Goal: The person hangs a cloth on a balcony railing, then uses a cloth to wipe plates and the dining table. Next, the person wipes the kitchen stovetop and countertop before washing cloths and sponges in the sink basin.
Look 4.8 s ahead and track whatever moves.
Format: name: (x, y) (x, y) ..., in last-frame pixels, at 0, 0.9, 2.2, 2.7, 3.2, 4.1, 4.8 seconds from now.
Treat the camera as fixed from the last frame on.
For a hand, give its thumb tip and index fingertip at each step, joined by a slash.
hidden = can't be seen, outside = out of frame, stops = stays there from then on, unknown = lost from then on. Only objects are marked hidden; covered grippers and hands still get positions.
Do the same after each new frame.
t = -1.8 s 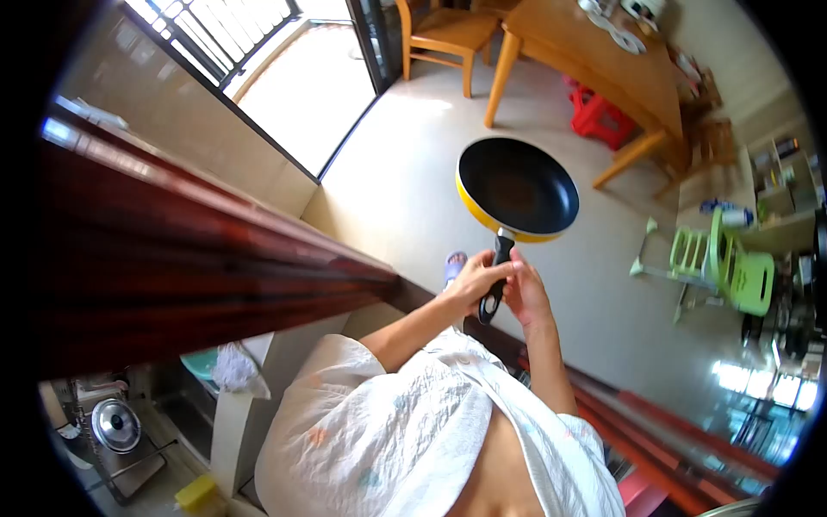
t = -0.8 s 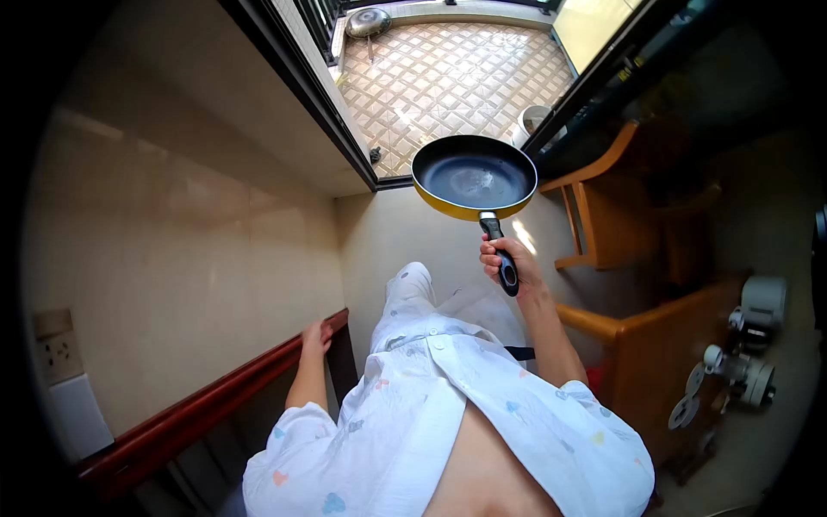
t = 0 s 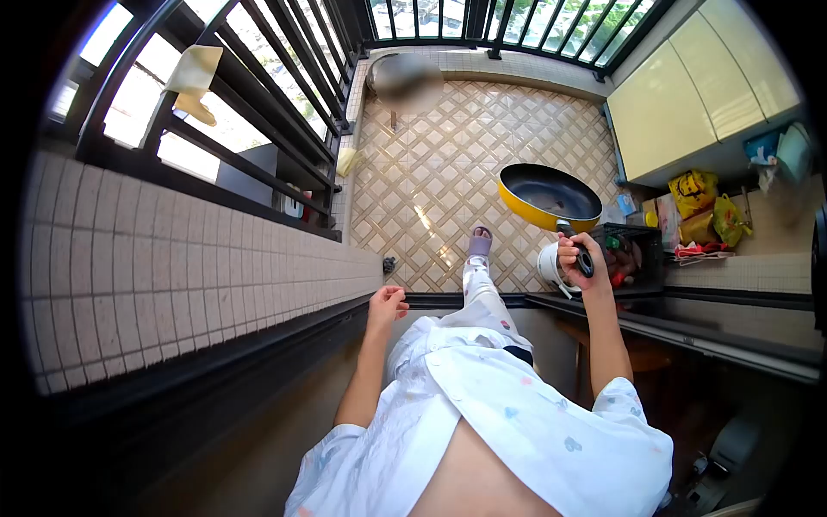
yellow frying pan with black handle: (549, 199) (448, 33) (450, 77) stops
pale yellow rubber glove: (348, 162) (348, 162) (349, 152) (361, 78) outside outside (251, 1)
pale yellow rubber glove: (193, 81) (193, 81) (193, 81) (193, 81) (193, 81) (193, 69) (236, 8)
left hand: (401, 290)/(402, 290) (380, 177)/(380, 181) (358, 146)/(351, 145) (360, 67)/(360, 70) outside (197, 57)/(190, 53) outside
right hand: (574, 237)/(565, 235) (467, 57)/(473, 53) (450, 112)/(455, 108) (433, 69)/(433, 73) outside outside outside

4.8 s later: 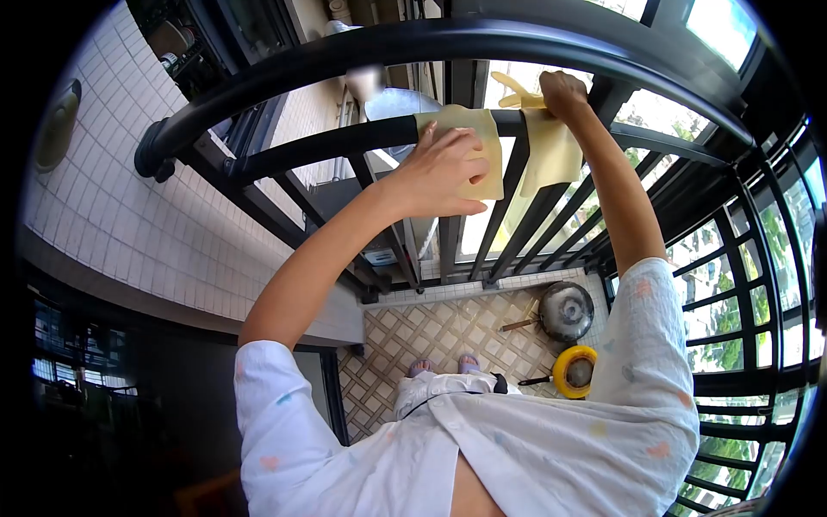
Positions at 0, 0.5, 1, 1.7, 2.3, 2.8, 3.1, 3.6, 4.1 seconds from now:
pale yellow rubber glove: (548, 140) (549, 144) (550, 143) (531, 150) (531, 150) hidden hidden hidden hidden
pale yellow rubber glove: (468, 150) (487, 145) (490, 144) (474, 150) (474, 150) hidden hidden hidden hidden
left hand: (486, 182)/(477, 161) (482, 128)/(468, 112) (478, 139)/(484, 106) (308, 447)/(301, 441) (185, 436)/(183, 435) (228, 480)/(232, 484) (174, 452)/(173, 453) (109, 309)/(110, 309) (126, 276)/(127, 277)
right hand: (542, 92)/(549, 89) (509, 100)/(531, 120) (516, 107)/(528, 111) (387, 403)/(393, 395) (278, 397)/(283, 393) (162, 364)/(166, 360) (142, 353)/(146, 349) (125, 304)/(127, 302) (118, 249)/(121, 245)

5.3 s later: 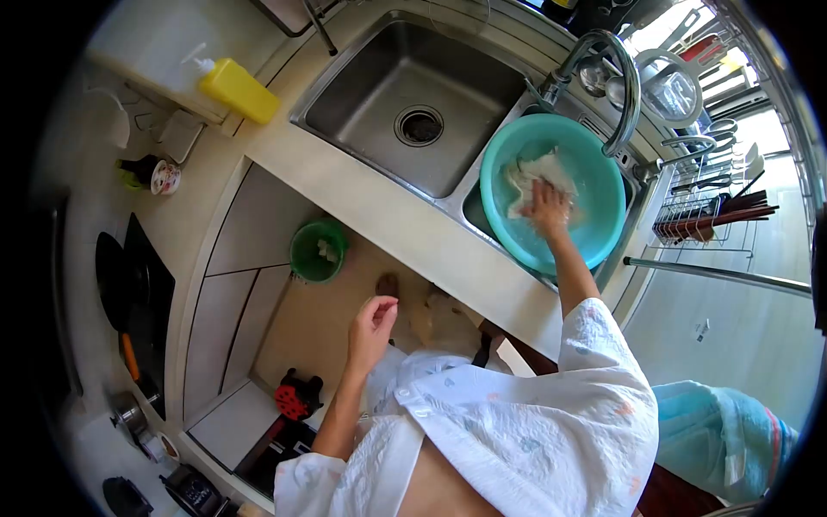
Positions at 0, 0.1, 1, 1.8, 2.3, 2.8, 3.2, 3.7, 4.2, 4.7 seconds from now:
white dishcloth with green edging: (539, 181) (549, 190) (450, 86) (534, 211) (538, 194) (515, 147) (453, 111) (445, 124) (464, 126) (487, 362)
left hand: (394, 308)/(395, 302) (402, 289)/(402, 284) (447, 78)/(465, 81) (503, 150)/(508, 136) (516, 188)/(525, 172) (495, 145)/(528, 127) (439, 114)/(465, 96) (437, 133)/(435, 132) (395, 135)/(404, 116) (485, 363)/(505, 353)
right hand: (517, 206)/(532, 178) (520, 204)/(535, 182) (428, 81)/(461, 68) (544, 215)/(549, 223) (559, 186)/(553, 189) (546, 138)/(512, 130) (433, 125)/(440, 123) (449, 120)/(454, 114) (446, 138)/(479, 130) (509, 400)/(522, 392)

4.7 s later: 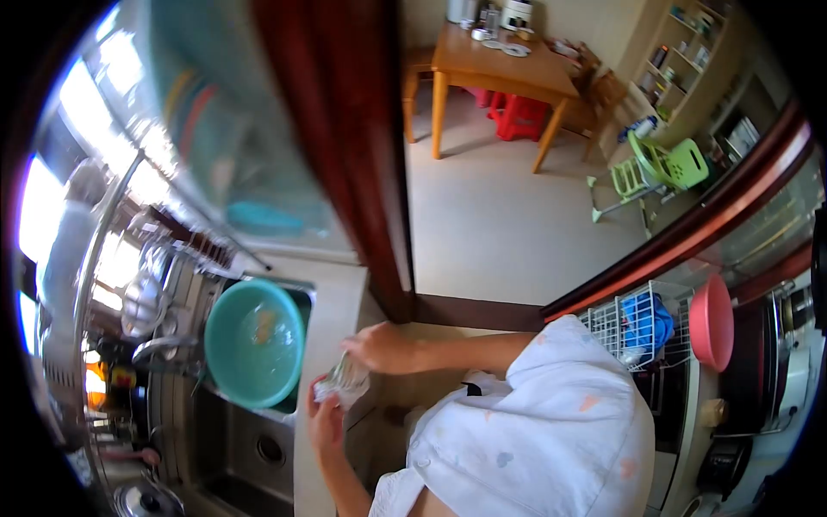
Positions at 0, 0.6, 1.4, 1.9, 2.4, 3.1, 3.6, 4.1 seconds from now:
white dishcloth with green edging: (345, 380) (570, 203) (567, 101) (568, 74) (555, 74) (548, 57) (540, 40) (532, 42)
round white plate with red fruit pattern: (516, 52) (516, 52) (516, 52) (516, 52) (516, 52) (516, 51) (540, 44) (536, 44)
left hand: (331, 392)/(326, 375) (568, 212)/(562, 207) (549, 99)/(548, 98) (557, 69)/(555, 68) (522, 63)/(521, 63) (508, 50)/(504, 50) (535, 43)/(534, 43) (533, 42)/(531, 43)
right hand: (355, 356)/(346, 348) (584, 192)/(580, 195) (587, 99)/(586, 101) (585, 72)/(586, 73) (543, 74)/(559, 70) (540, 54)/(543, 51) (535, 38)/(535, 37) (532, 42)/(532, 42)

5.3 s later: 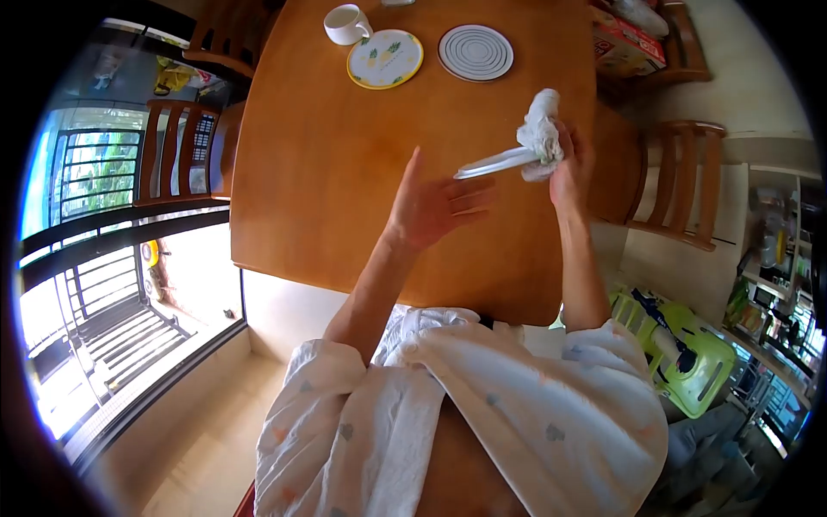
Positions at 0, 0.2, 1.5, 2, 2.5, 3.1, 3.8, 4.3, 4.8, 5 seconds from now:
white dishcloth with green edging: (540, 133) (543, 149) (503, 126) (516, 181) (460, 161) (504, 219) (480, 167) (504, 177) (535, 184) (425, 172)
round white plate with red fruit pattern: (499, 163) (507, 163) (485, 177) (459, 163) (479, 172) (453, 161) (476, 233) (461, 229) (453, 205) (484, 188)
left hand: (449, 167)/(475, 169) (452, 166)/(469, 157) (467, 192)/(456, 161) (442, 179)/(430, 150) (455, 173)/(448, 160) (415, 157)/(410, 163) (453, 190)/(456, 182) (443, 188)/(442, 182) (438, 175)/(433, 168) (448, 189)/(451, 170)
right hand: (570, 127)/(556, 120) (595, 132)/(573, 129) (512, 150)/(501, 139) (523, 186)/(514, 178) (466, 173)/(454, 160) (518, 194)/(516, 183) (514, 175)/(501, 177) (523, 185)/(509, 184) (546, 147)/(549, 122) (441, 174)/(428, 154)

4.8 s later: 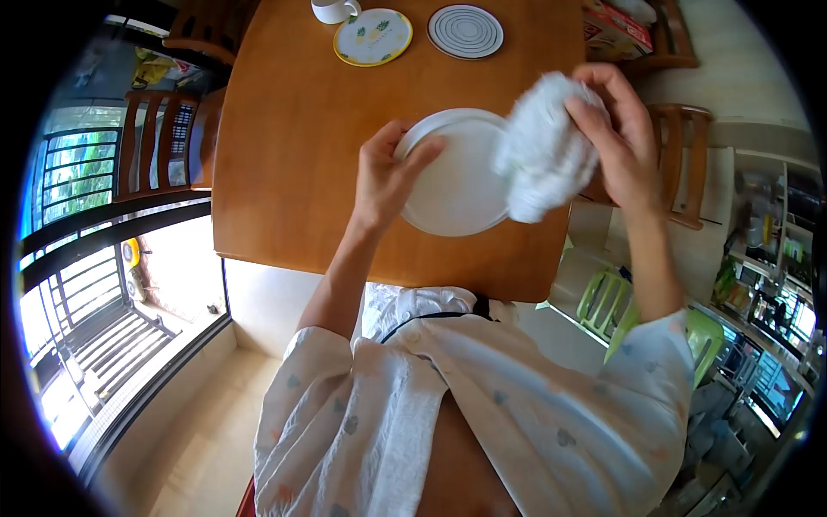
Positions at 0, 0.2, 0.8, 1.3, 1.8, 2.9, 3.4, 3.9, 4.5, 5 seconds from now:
white dishcloth with green edging: (548, 146) (432, 136) (475, 79) (490, 133) (534, 85) (432, 136) (460, 109) (502, 118) (578, 114) (451, 136)
round white plate with red fruit pattern: (457, 172) (488, 155) (481, 121) (451, 106) (460, 125) (458, 126) (467, 161) (452, 127) (466, 86) (434, 93)
left hand: (441, 141)/(434, 136) (450, 157)/(454, 138) (432, 97)/(448, 87) (393, 94)/(412, 78) (410, 106)/(417, 103) (404, 111)/(413, 108) (466, 138)/(457, 135) (430, 103)/(423, 119) (413, 89)/(423, 82) (377, 90)/(407, 84)
right hand: (560, 109)/(561, 87) (447, 138)/(436, 117) (478, 90)/(481, 71) (500, 174)/(495, 170) (540, 92)/(520, 67) (437, 161)/(428, 132) (454, 115)/(456, 109) (503, 107)/(484, 109) (603, 104)/(595, 88) (456, 156)/(442, 137)

